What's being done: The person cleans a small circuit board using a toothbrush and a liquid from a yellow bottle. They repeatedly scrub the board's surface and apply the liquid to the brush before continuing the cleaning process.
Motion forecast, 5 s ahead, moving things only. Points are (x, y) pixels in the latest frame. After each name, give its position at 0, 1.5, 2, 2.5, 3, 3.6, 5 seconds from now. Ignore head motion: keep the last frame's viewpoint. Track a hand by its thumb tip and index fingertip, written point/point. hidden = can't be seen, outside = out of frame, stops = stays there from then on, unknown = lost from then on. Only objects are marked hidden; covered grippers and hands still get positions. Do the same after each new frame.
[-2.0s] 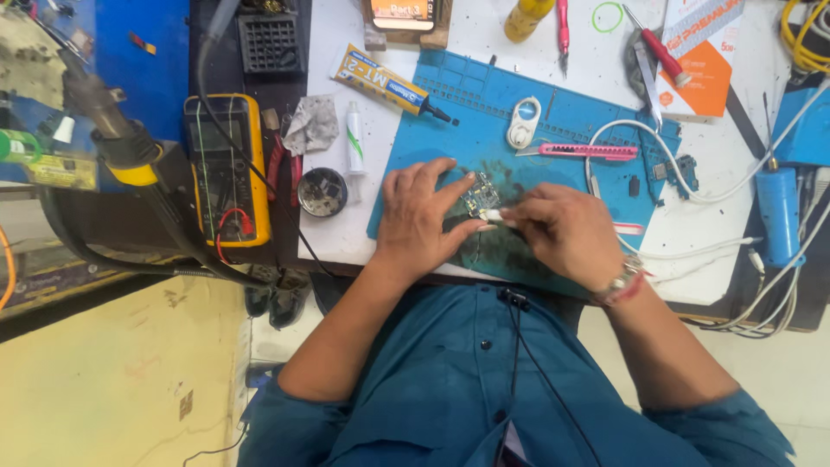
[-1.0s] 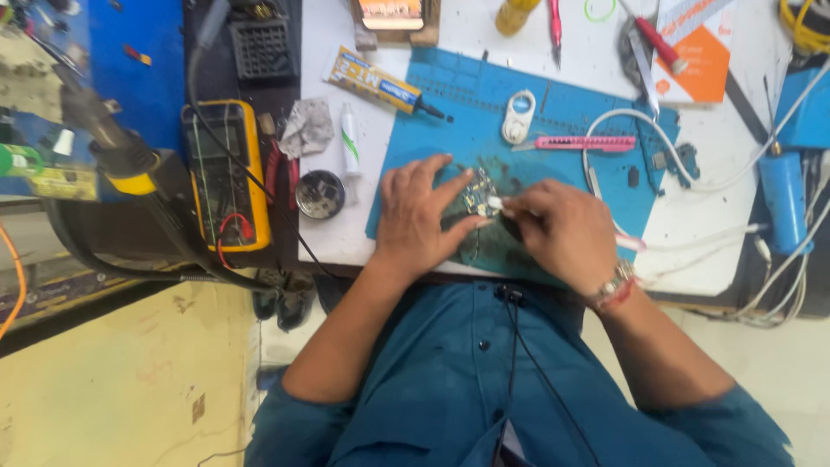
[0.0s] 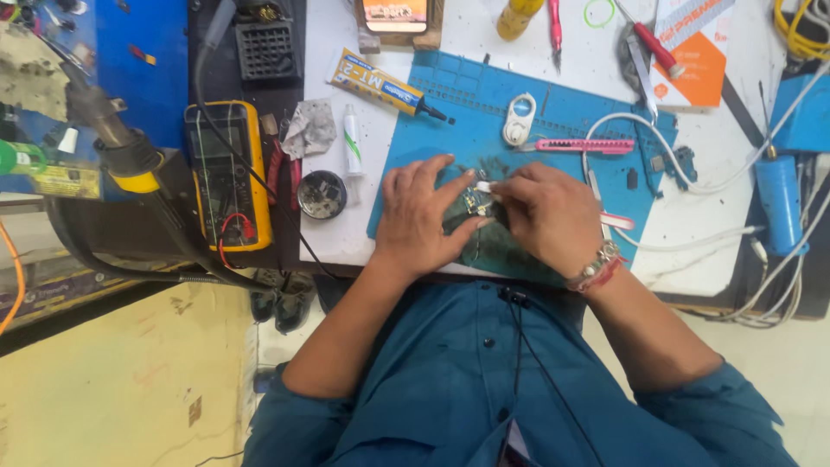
white and red toothbrush: (485, 187) (524, 177) (493, 188) (467, 195) (494, 184) (490, 189) (475, 189)
right hand: (506, 197)/(496, 192) (546, 188)/(536, 180) (530, 195)/(506, 187) (501, 208)/(479, 198) (529, 193)/(502, 185) (525, 199)/(502, 189) (513, 199)/(486, 192)

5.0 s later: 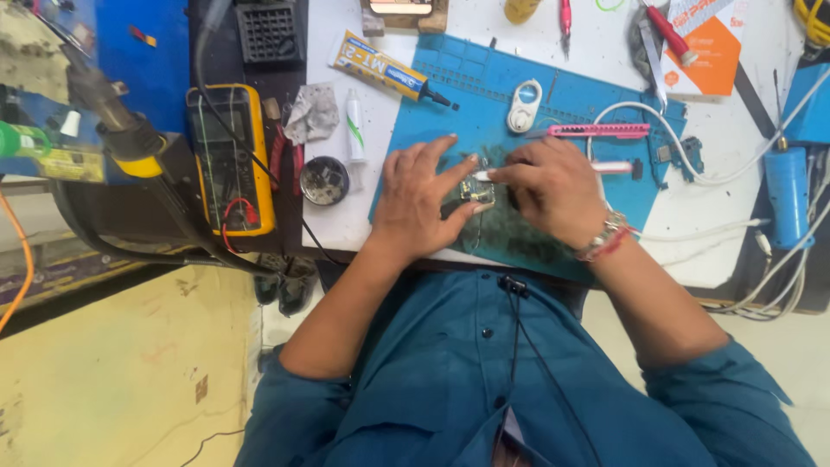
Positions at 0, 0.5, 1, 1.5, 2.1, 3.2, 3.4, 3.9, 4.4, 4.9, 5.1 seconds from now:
white and red toothbrush: (482, 175) (480, 181) (500, 189) (487, 187) (492, 182) (488, 169) (488, 174) (487, 188) (484, 180) (479, 173) (479, 184)
right hand: (521, 186)/(494, 178) (515, 193)/(490, 182) (509, 200)/(506, 186) (496, 196)/(493, 189) (499, 196)/(497, 189) (499, 186)/(497, 178) (499, 189)/(495, 179) (497, 203)/(491, 191) (495, 196)/(491, 187) stops

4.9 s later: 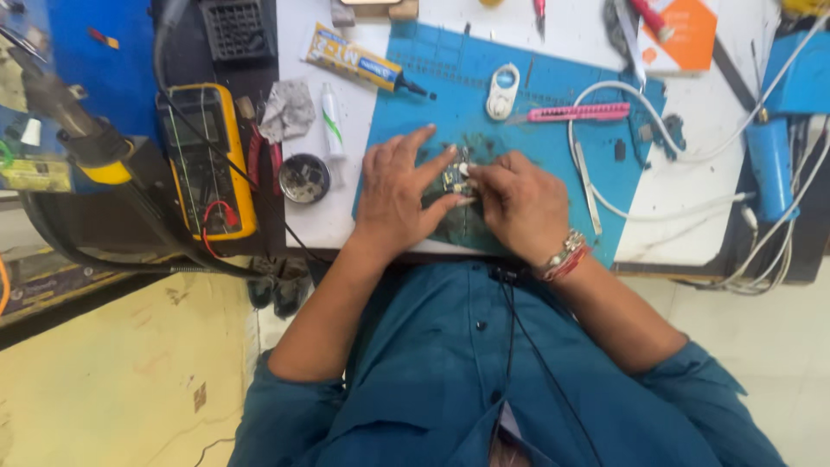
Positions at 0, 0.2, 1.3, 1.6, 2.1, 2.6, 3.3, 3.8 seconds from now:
white and red toothbrush: (464, 169) (465, 179) (460, 149) (462, 154) (460, 149) (464, 163) (463, 155) (566, 210)
small circuit board: (458, 176) (458, 175) (450, 173) (452, 176) (455, 183) (453, 179) (461, 191) (493, 202)
left hand: (457, 202)/(449, 151) (462, 204)/(454, 150) (459, 202)/(449, 151) (458, 204)/(448, 154) (459, 211)/(451, 160) (462, 209)/(452, 156) (459, 213)/(451, 161) (479, 230)/(446, 162)
right hand: (480, 186)/(474, 175) (480, 191)/(472, 184) (473, 164)/(471, 159) (474, 170)/(475, 168) (472, 166)/(468, 159) (472, 176)/(473, 172) (473, 176)/(469, 165) (568, 194)/(569, 175)

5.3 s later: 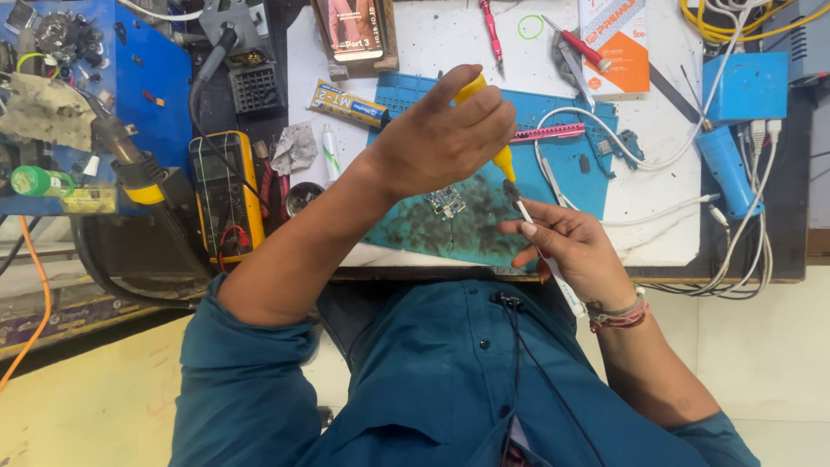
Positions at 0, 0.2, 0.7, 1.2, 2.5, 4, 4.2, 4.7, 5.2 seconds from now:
white and red toothbrush: (534, 231) (534, 231) (537, 232) (534, 239) (450, 198) (438, 190) (429, 180) (437, 196) (436, 195)
small circuit board: (446, 201) (446, 201) (446, 201) (446, 201) (423, 200) (412, 200) stops
yellow squeeze bottle: (482, 114) (482, 113) (481, 109) (459, 61) (417, 37) stops
left hand: (487, 126)/(488, 122) (489, 129)/(487, 127) (485, 125)/(485, 119) (468, 84)/(459, 42) (446, 230)/(424, 189) (441, 232)/(418, 192) stops
right hand: (531, 228)/(517, 205) (531, 226)/(519, 202) (532, 228)/(518, 205) (536, 232)/(518, 211) (474, 235)/(456, 205) (464, 228)/(442, 193) (456, 221)/(436, 185) (461, 233)/(441, 198) (462, 232)/(442, 204)

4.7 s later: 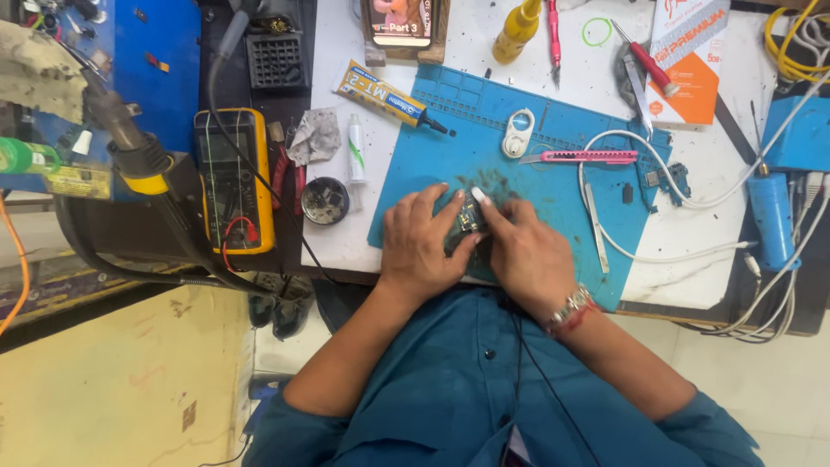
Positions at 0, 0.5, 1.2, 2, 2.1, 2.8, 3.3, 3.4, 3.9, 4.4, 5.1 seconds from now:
white and red toothbrush: (477, 195) (476, 194) (475, 198) (474, 160) (505, 168) (492, 197) (481, 204) (481, 202) (488, 182) (476, 203) (468, 207)
right hand: (498, 237)/(481, 197) (499, 236)/(482, 204) (497, 236)/(479, 203) (501, 200)/(483, 172) (527, 199)/(514, 173) (505, 210)/(501, 198) (495, 214)/(492, 206) (493, 210)/(491, 201) (498, 192)/(498, 186) (495, 212)/(489, 208) (486, 217)/(480, 211)

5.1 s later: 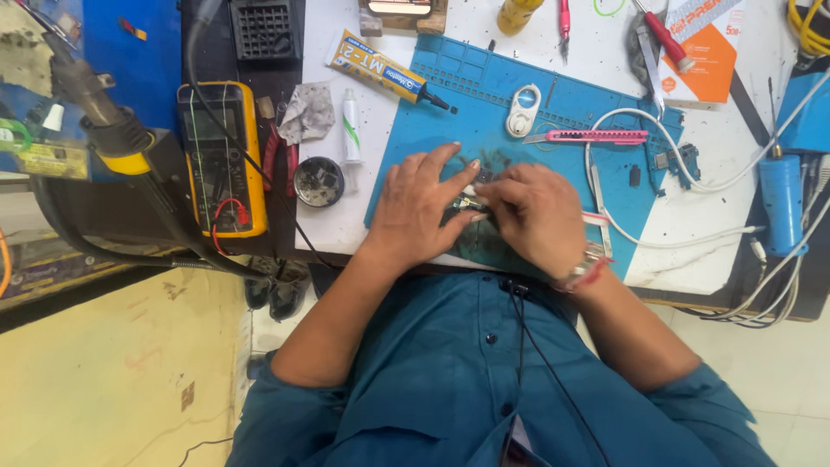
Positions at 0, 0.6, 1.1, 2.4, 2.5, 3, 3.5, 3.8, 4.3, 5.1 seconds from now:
white and red toothbrush: (471, 189) (470, 190) (474, 195) (482, 193) (478, 189) (482, 191) (466, 181) (465, 176) (515, 196) (488, 190)
left hand: (475, 218)/(474, 166) (474, 217)/(474, 164) (473, 219)/(474, 166) (475, 218)/(473, 166) (475, 219)/(473, 165) (475, 219)/(473, 165) (473, 219)/(470, 164) (469, 216)/(470, 161) (480, 215)/(455, 159) (468, 207)/(475, 165)
right hand: (489, 200)/(484, 193) (487, 198)/(481, 193) (491, 206)/(486, 202) (498, 206)/(493, 197) (491, 197)/(488, 191) (497, 202)/(493, 197) (485, 190)/(479, 186) (481, 187)/(473, 179) (524, 208)/(522, 197) (516, 200)/(495, 189)

